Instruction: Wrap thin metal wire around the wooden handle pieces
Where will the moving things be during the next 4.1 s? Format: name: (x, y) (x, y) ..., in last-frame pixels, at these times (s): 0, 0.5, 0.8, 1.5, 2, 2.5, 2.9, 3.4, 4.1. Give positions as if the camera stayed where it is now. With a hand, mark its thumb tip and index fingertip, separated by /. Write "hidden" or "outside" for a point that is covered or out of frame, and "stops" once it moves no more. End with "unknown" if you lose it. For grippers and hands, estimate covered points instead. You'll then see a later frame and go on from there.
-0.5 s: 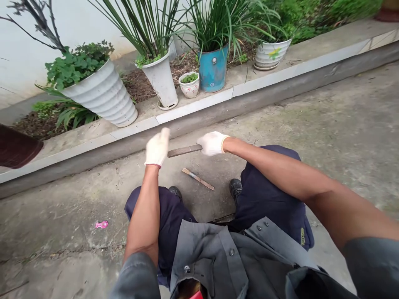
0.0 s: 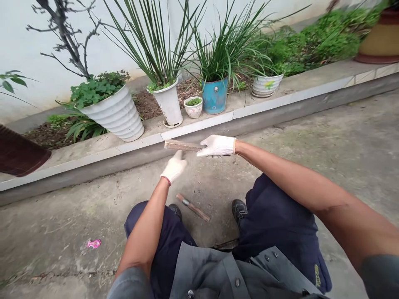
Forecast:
wooden handle piece: (195, 147) (214, 134) (214, 140) (206, 131) (218, 136) (210, 142) (213, 123) (217, 151) (222, 134)
thin metal wire: hidden hidden (202, 159) (203, 158) (204, 155) (204, 153) (205, 151) hidden hidden
left hand: (188, 160)/(189, 153) (202, 160)/(202, 164) (197, 159)/(194, 165) (206, 162)/(205, 170) (204, 170)/(202, 176) (201, 164)/(199, 170) (206, 165)/(207, 173) (201, 160)/(200, 167) (208, 166)/(206, 174)
right hand: (197, 157)/(204, 156) (215, 147)/(213, 145) (219, 157)/(217, 157) (212, 157)/(213, 156) (222, 150)/(221, 151) (222, 167)/(222, 166) (217, 144)/(219, 143) (230, 168)/(227, 169) (229, 150)/(225, 149)

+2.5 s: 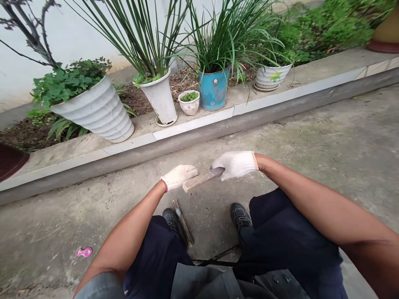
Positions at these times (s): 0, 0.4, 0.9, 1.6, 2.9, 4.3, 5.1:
wooden handle piece: (212, 174) (214, 140) (218, 178) (225, 151) (219, 181) (216, 148) (218, 172)
thin metal wire: (202, 161) (202, 158) hidden hidden (204, 176) hidden hidden
left hand: (198, 174)/(195, 181) (204, 176)/(205, 184) (197, 170)/(197, 178) (206, 178)/(204, 187) (197, 167)/(194, 177) (200, 169)/(198, 179) (194, 165)/(193, 172)
right hand: (223, 179)/(222, 176) (216, 150)/(218, 148) (232, 177)/(228, 178) (230, 156)/(226, 155) (233, 180)/(229, 180) (218, 159)/(221, 156) (228, 176)/(226, 175)

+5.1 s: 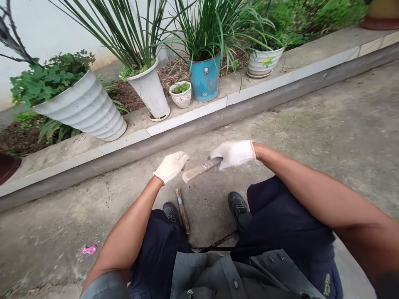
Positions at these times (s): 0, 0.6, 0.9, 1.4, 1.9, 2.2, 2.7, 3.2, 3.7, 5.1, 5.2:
wooden handle piece: (212, 164) (222, 138) (214, 171) (214, 135) (216, 167) (211, 162) (219, 139) (212, 173) (215, 135) (219, 161) (216, 173)
thin metal wire: hidden hidden (196, 165) (201, 150) hidden hidden hidden hidden (206, 154) hidden hidden
left hand: (188, 158)/(187, 165) (201, 165)/(199, 174) (186, 157)/(186, 166) (202, 168)/(199, 178) (191, 161)/(192, 167) (189, 162)/(189, 167) (207, 175)/(206, 183) (190, 161)/(189, 168) (206, 175)/(203, 183) (199, 165)/(197, 173) (194, 161)/(191, 170)
right hand: (221, 167)/(220, 166) (228, 144)/(224, 142) (226, 171)/(224, 171) (216, 142)/(218, 140) (228, 167)/(223, 167) (219, 167)/(217, 164) (223, 143)/(220, 141) (225, 174)/(223, 174) (219, 142)/(219, 140) (229, 162)/(224, 161) (228, 172)/(224, 172)

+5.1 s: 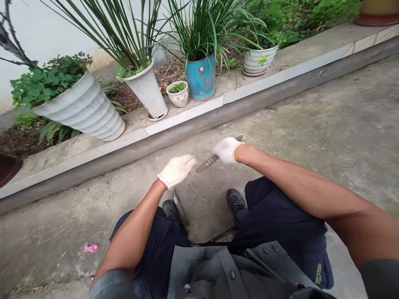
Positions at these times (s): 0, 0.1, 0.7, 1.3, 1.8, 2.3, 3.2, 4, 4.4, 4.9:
wooden handle piece: (215, 158) (212, 170) (211, 137) (206, 159) (216, 144) (207, 165) (210, 166) (212, 192) (199, 169) (218, 209)
thin metal wire: hidden hidden (203, 154) hidden hidden hidden hidden (198, 190) (192, 187) (200, 205)
left hand: (195, 162)/(193, 170) (190, 158)/(188, 168) (202, 171)/(198, 180) (193, 162)/(191, 170) (198, 168)/(198, 176) (197, 166)/(195, 172) (193, 164)/(194, 167) (188, 186)/(191, 190) (196, 208)/(197, 213) (191, 203)/(194, 201)
right hand: (225, 159)/(221, 158) (224, 169)/(220, 169) (216, 144)/(215, 141) (213, 167)/(213, 163) (222, 151)/(218, 148) (217, 169)/(216, 167) (221, 169)/(219, 167) (222, 193)/(222, 186) (204, 177)/(207, 176) (228, 209)/(230, 204)

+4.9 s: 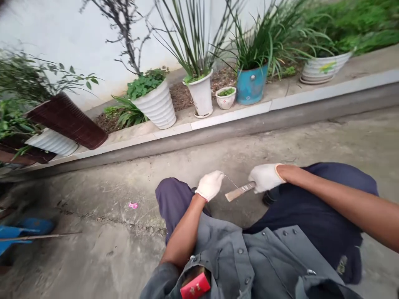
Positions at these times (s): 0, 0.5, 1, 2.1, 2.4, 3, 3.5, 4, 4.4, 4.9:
wooden handle piece: (247, 188) (244, 145) (238, 167) (237, 123) (242, 143) (243, 120) (235, 151) (246, 133) (237, 151) (248, 132)
thin metal wire: (231, 181) hidden hidden (228, 131) (230, 131) (234, 130) hidden hidden hidden hidden
left hand: (224, 177)/(226, 178) (233, 171)/(232, 176) (224, 166)/(223, 173) (229, 143)/(227, 149) (226, 141)/(224, 147) (235, 142)/(235, 147) (223, 141)/(222, 146) (233, 151)/(230, 158) (231, 146)/(230, 151) (234, 149)/(232, 156)
right hand: (257, 189)/(260, 186) (246, 151)/(250, 150) (240, 173)/(245, 172) (239, 127)/(241, 127) (247, 146)/(245, 144) (243, 125)/(245, 124) (244, 153)/(242, 152) (250, 137)/(248, 136) (248, 152)/(245, 152) (252, 137)/(251, 135)

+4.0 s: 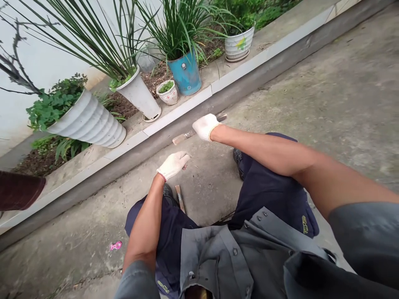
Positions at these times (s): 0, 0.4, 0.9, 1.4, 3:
wooden handle piece: (196, 130) (194, 153) (197, 129) (196, 150) (205, 151)
left hand: (189, 156)/(189, 164) (184, 152)/(186, 156) (188, 154)/(190, 161) (188, 154)/(189, 161) (181, 153)/(184, 156)
right hand: (201, 134)/(199, 132) (203, 150)/(201, 150) (202, 133)/(201, 130) (200, 153)/(202, 151) (213, 155)/(211, 154)

